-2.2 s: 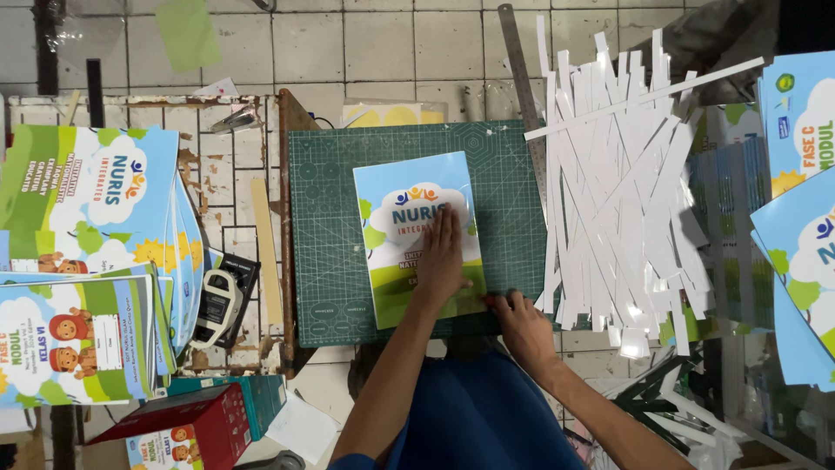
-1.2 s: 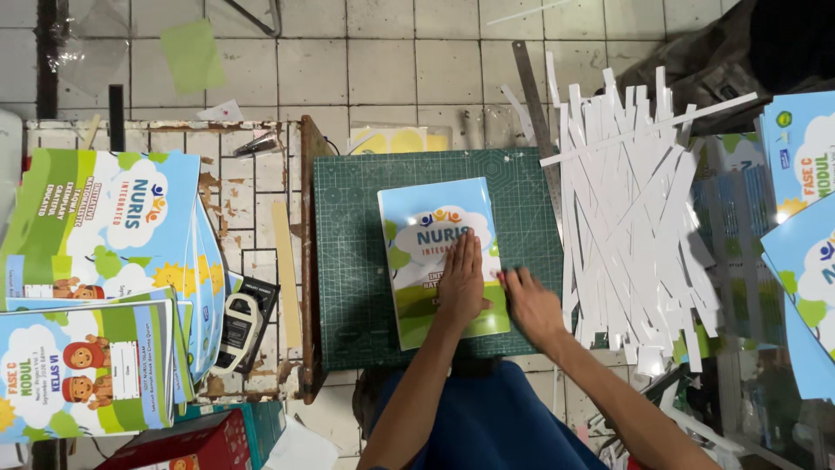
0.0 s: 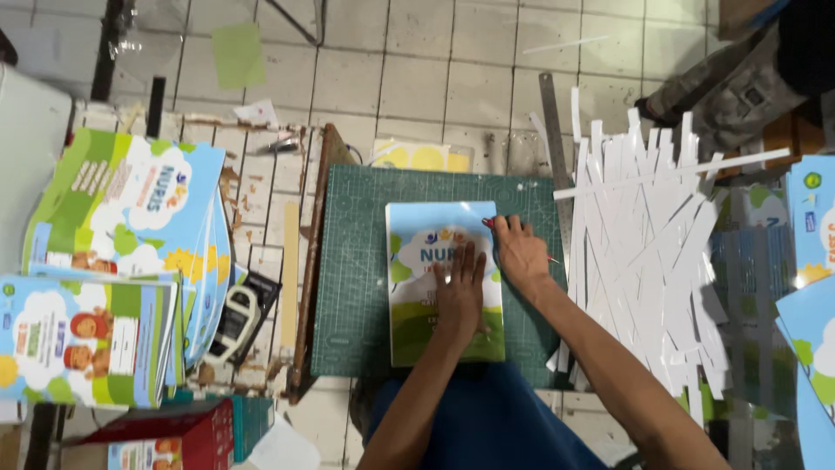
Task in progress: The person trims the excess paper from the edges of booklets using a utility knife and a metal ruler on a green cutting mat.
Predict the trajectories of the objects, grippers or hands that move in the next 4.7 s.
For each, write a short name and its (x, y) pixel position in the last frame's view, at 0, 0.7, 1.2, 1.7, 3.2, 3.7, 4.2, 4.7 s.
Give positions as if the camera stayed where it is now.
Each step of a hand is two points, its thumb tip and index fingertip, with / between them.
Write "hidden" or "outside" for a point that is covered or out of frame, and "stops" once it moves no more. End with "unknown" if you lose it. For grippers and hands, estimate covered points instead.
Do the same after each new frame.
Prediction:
blue and green NURIS booklet: (445, 283) (447, 284) (444, 281) (448, 282) (414, 233) stops
red utility knife: (506, 234) (511, 203) (498, 192) (502, 194) (469, 234) (470, 266) (471, 297) (472, 327)
left hand: (486, 329)/(480, 251) (491, 328)/(481, 252) (490, 330)/(482, 251) (492, 333)/(483, 254) (460, 279)/(441, 243) (453, 277)/(438, 246) stops
right hand: (505, 241)/(503, 228) (512, 208)/(521, 203) (499, 200)/(507, 191) (506, 206)/(509, 196) (483, 241)/(463, 223) (482, 293)/(462, 270) (485, 327)/(461, 297) (481, 338)/(470, 315)

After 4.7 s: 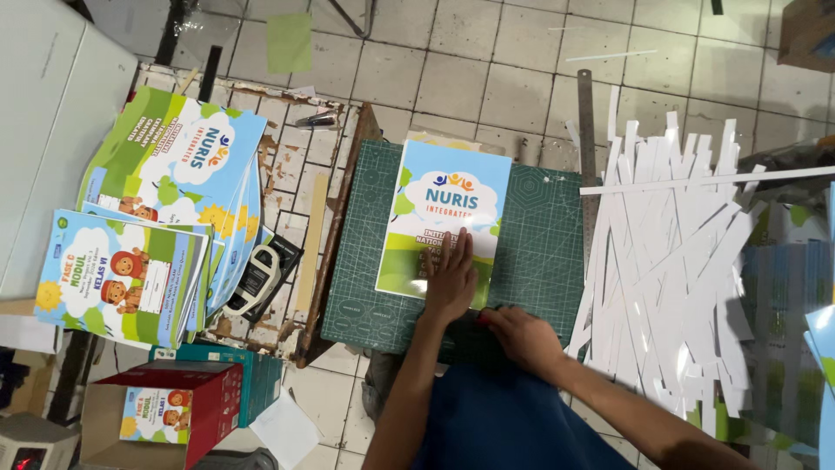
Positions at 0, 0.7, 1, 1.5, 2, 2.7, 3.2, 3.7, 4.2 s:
blue and green NURIS booklet: (444, 223) (451, 267) (438, 275) (428, 250) (428, 252) (430, 256) (427, 259) (430, 262) (423, 240)
red utility knife: (491, 319) (547, 277) (535, 302) (535, 308) (495, 316) hidden hidden hidden (475, 153)
left hand: (473, 270)/(467, 236) (449, 324)/(469, 299) (452, 233)/(447, 171) (481, 286)/(462, 250) (472, 281)/(453, 250) (474, 286)/(454, 255) (473, 290)/(451, 260) (474, 290)/(452, 257) (459, 263)/(441, 234)
right hand: (498, 330)/(490, 307) (534, 283)/(554, 246) (511, 311)/(514, 299) (537, 319)/(534, 307) (512, 325)/(496, 306) (486, 258)/(473, 244) (485, 220)/(473, 206) (488, 245)/(478, 233) (475, 154)/(479, 144)

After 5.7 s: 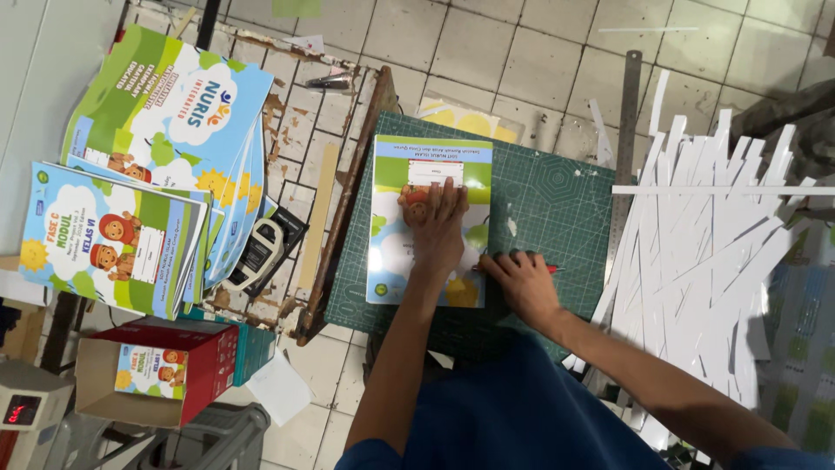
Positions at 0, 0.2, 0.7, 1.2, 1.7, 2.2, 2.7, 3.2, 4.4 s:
blue and green NURIS booklet: (429, 221) (429, 218) (429, 219) (432, 231) (437, 283) (444, 253) (428, 254) (435, 250) (436, 245)
red utility knife: (538, 268) (539, 279) (536, 317) (568, 285) (589, 287) (589, 287) (540, 287) (501, 331) (489, 228)
left hand: (453, 220)/(462, 187) (453, 220)/(463, 188) (454, 217)/(463, 186) (477, 334)/(451, 273) (427, 336)/(438, 315) (469, 257)/(475, 220) (482, 308)/(468, 263) (480, 314)/(462, 258) (482, 316)/(448, 254)
right hand: (507, 279)/(484, 256) (506, 291)/(484, 268) (504, 328)/(481, 301) (508, 285)/(517, 264) (497, 290)/(496, 269) (509, 280)/(519, 263) (538, 294)/(539, 275) (516, 343)/(504, 327) (496, 237)/(503, 230)

